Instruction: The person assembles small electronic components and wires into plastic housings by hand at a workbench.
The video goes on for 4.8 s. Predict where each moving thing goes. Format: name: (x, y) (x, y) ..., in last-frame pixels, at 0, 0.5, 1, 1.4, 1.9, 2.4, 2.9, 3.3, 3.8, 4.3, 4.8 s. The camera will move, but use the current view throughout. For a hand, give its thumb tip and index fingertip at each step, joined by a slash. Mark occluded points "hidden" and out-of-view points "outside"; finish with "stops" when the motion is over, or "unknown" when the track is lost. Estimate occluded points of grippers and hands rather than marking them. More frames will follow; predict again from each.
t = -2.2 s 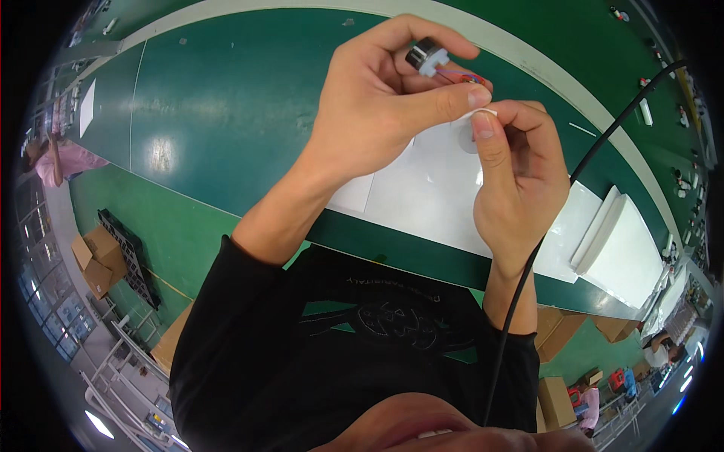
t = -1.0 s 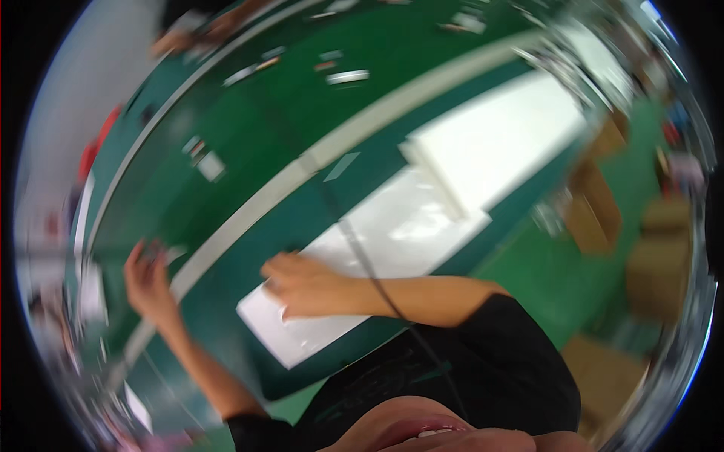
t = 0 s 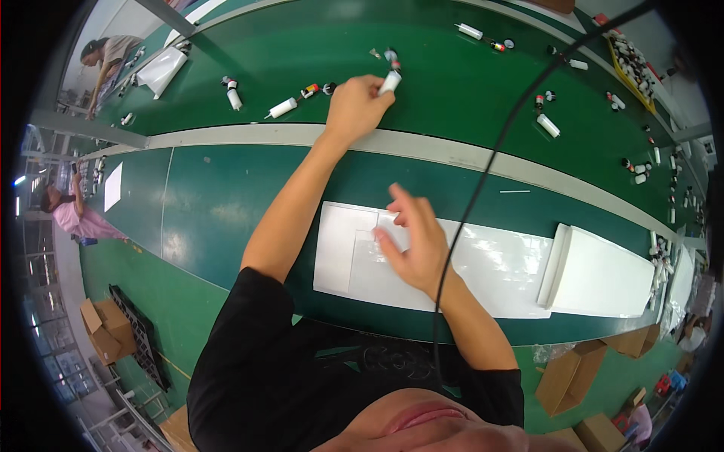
wired battery assembly with white cylinder: (393, 71) (431, 192) (407, 190) (410, 205) (340, 195) (341, 243) (357, 235) (357, 219) (387, 213) (395, 221) (388, 219)
small white adhesive pad: hidden hidden hidden hidden (370, 233) (409, 227) (456, 219) (425, 228) (403, 225) (409, 222) (400, 204)
left hand: (387, 94)/(374, 86) (407, 202)/(418, 199) (393, 186)/(414, 174) (404, 204)/(413, 183) (347, 168)/(354, 156) (301, 206)/(317, 198) (321, 206)/(336, 199) (362, 190)/(367, 181) (395, 200)/(399, 189) (406, 228)/(408, 202) (383, 195)/(388, 182)
right hand: (373, 238)/(384, 193) (431, 221)/(428, 210) (416, 225)/(422, 213) (422, 216)/(434, 210) (413, 221)/(415, 213) (353, 242)/(357, 235) (453, 215)/(455, 220) (428, 232)/(422, 203) (414, 231)/(419, 218) (416, 224)/(422, 212) (399, 192)/(397, 193)

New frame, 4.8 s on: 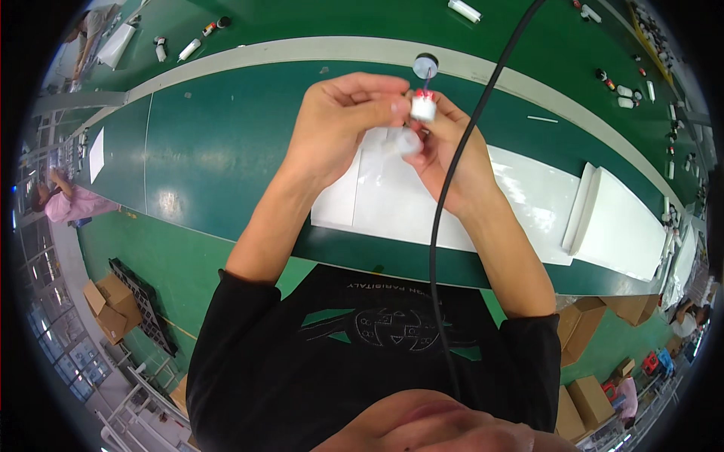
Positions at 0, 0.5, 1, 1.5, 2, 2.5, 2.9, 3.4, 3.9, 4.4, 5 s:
wired battery assembly with white cylinder: (422, 108) (333, 29) (204, 40) stops
wired battery assembly with white cylinder: (462, 8) (462, 8) (373, 64) (398, 88) (400, 98) (371, 93) (313, 92) (319, 102) (353, 108) (414, 98) (425, 113)
small white adhesive pad: (423, 111) (328, 27) (276, 16) (276, 16) hidden hidden hidden hidden hidden hidden hidden
small white adhesive pad: hidden hidden hidden hidden hidden hidden hidden hidden (424, 150) (427, 131) (431, 129)
left hand: (399, 104)/(404, 91) (329, 41)/(327, 24) (362, 53)/(386, 60) (390, 94)/(402, 69) (395, 111)/(400, 87) (365, 84)/(371, 74) (303, 87)/(318, 79) (309, 96)/(324, 90) (347, 99)/(354, 89) (407, 106)/(410, 88) (419, 134)/(420, 106)
right hand: (416, 105)/(414, 106) (423, 36)/(431, 27) (405, 75)/(410, 53) (411, 126)/(419, 100) (420, 130)/(419, 109) (416, 134)/(427, 118) (386, 163)/(387, 152) (392, 148)/(398, 145) (418, 157)/(423, 139) (430, 147)/(440, 129) (429, 137)/(441, 125)

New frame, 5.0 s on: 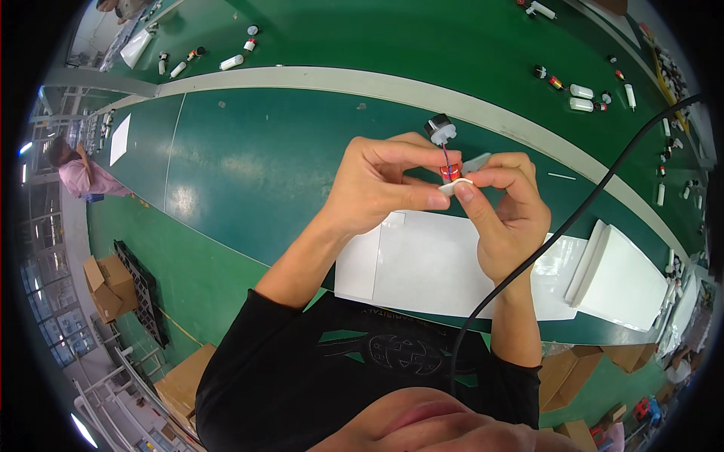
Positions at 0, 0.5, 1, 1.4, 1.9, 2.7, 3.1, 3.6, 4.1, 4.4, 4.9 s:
wired battery assembly with white cylinder: (451, 172) (481, 226) (391, 37) (332, 80) stops
wired battery assembly with white cylinder: (560, 85) (560, 85) (560, 85) (560, 85) (560, 85) (560, 85) (560, 85) (517, 65) (559, 171) (542, 170) (538, 170)
small white adhesive pad: (455, 185) (475, 245) hidden hidden hidden hidden hidden hidden hidden hidden hidden
left hand: (443, 190)/(447, 162) (458, 250)/(466, 230) (396, 67)/(392, 54) (233, 268)/(235, 263) (321, 317)/(321, 313) (358, 255)/(356, 243) (365, 313)/(369, 305) (388, 268)/(400, 258) (485, 142)/(497, 151) (482, 151)/(491, 147) (472, 160)/(483, 146)
right hand: (451, 193)/(464, 182) (472, 242)/(473, 205) (464, 214)/(472, 198) (437, 327)/(431, 316) (484, 328)/(477, 329) (485, 324)/(484, 319) (481, 226)/(463, 198) (545, 75)/(546, 60) (503, 197)/(514, 181) (479, 216)/(497, 192) (490, 205)/(500, 187)

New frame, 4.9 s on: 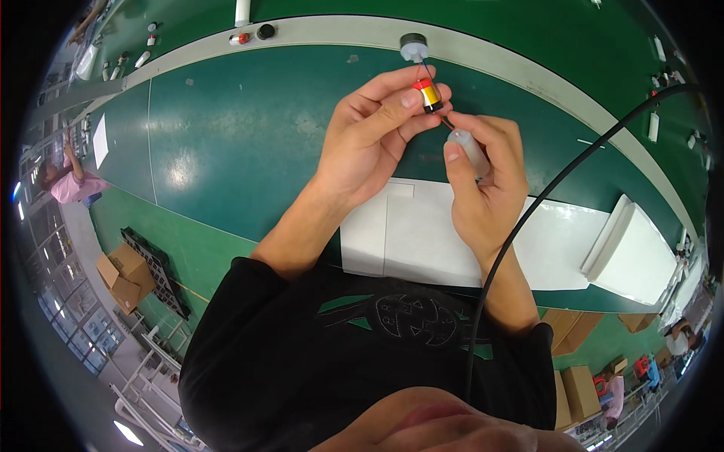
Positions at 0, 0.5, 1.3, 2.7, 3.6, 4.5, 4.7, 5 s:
wired battery assembly with white cylinder: (430, 97) (449, 115) (446, 122) (383, 77) (465, 110) (466, 116) (481, 119) (467, 145)
small white adhesive pad: hidden hidden hidden hidden (459, 143) (464, 137) (476, 131) (462, 152)
left hand: (411, 91)/(430, 71) (433, 121)/(441, 90) (432, 120)/(439, 99) (346, 71)/(358, 62) (438, 104)/(440, 85) (448, 119)/(452, 98) (463, 139)/(463, 107) (452, 157)/(454, 123)
right hand: (447, 150)/(458, 125) (454, 150)/(471, 140) (449, 149)/(457, 128) (431, 150)/(443, 145) (475, 153)/(490, 144) (468, 143)/(483, 135) (477, 140)/(488, 133) (479, 156)/(483, 140)

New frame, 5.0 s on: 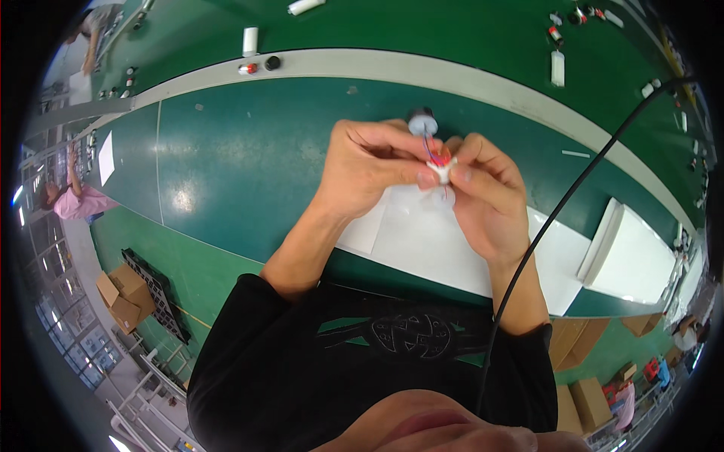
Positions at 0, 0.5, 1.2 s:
wired battery assembly with white cylinder: (440, 165) (413, 79) (436, 26)
wired battery assembly with white cylinder: (308, 5) (308, 5) outside
small white adhesive pad: (441, 172) (415, 80) hidden
left hand: (432, 177)/(433, 146) (412, 90)/(413, 70) outside
right hand: (456, 175)/(460, 159) (437, 149)/(428, 137) (432, 158)/(447, 130)

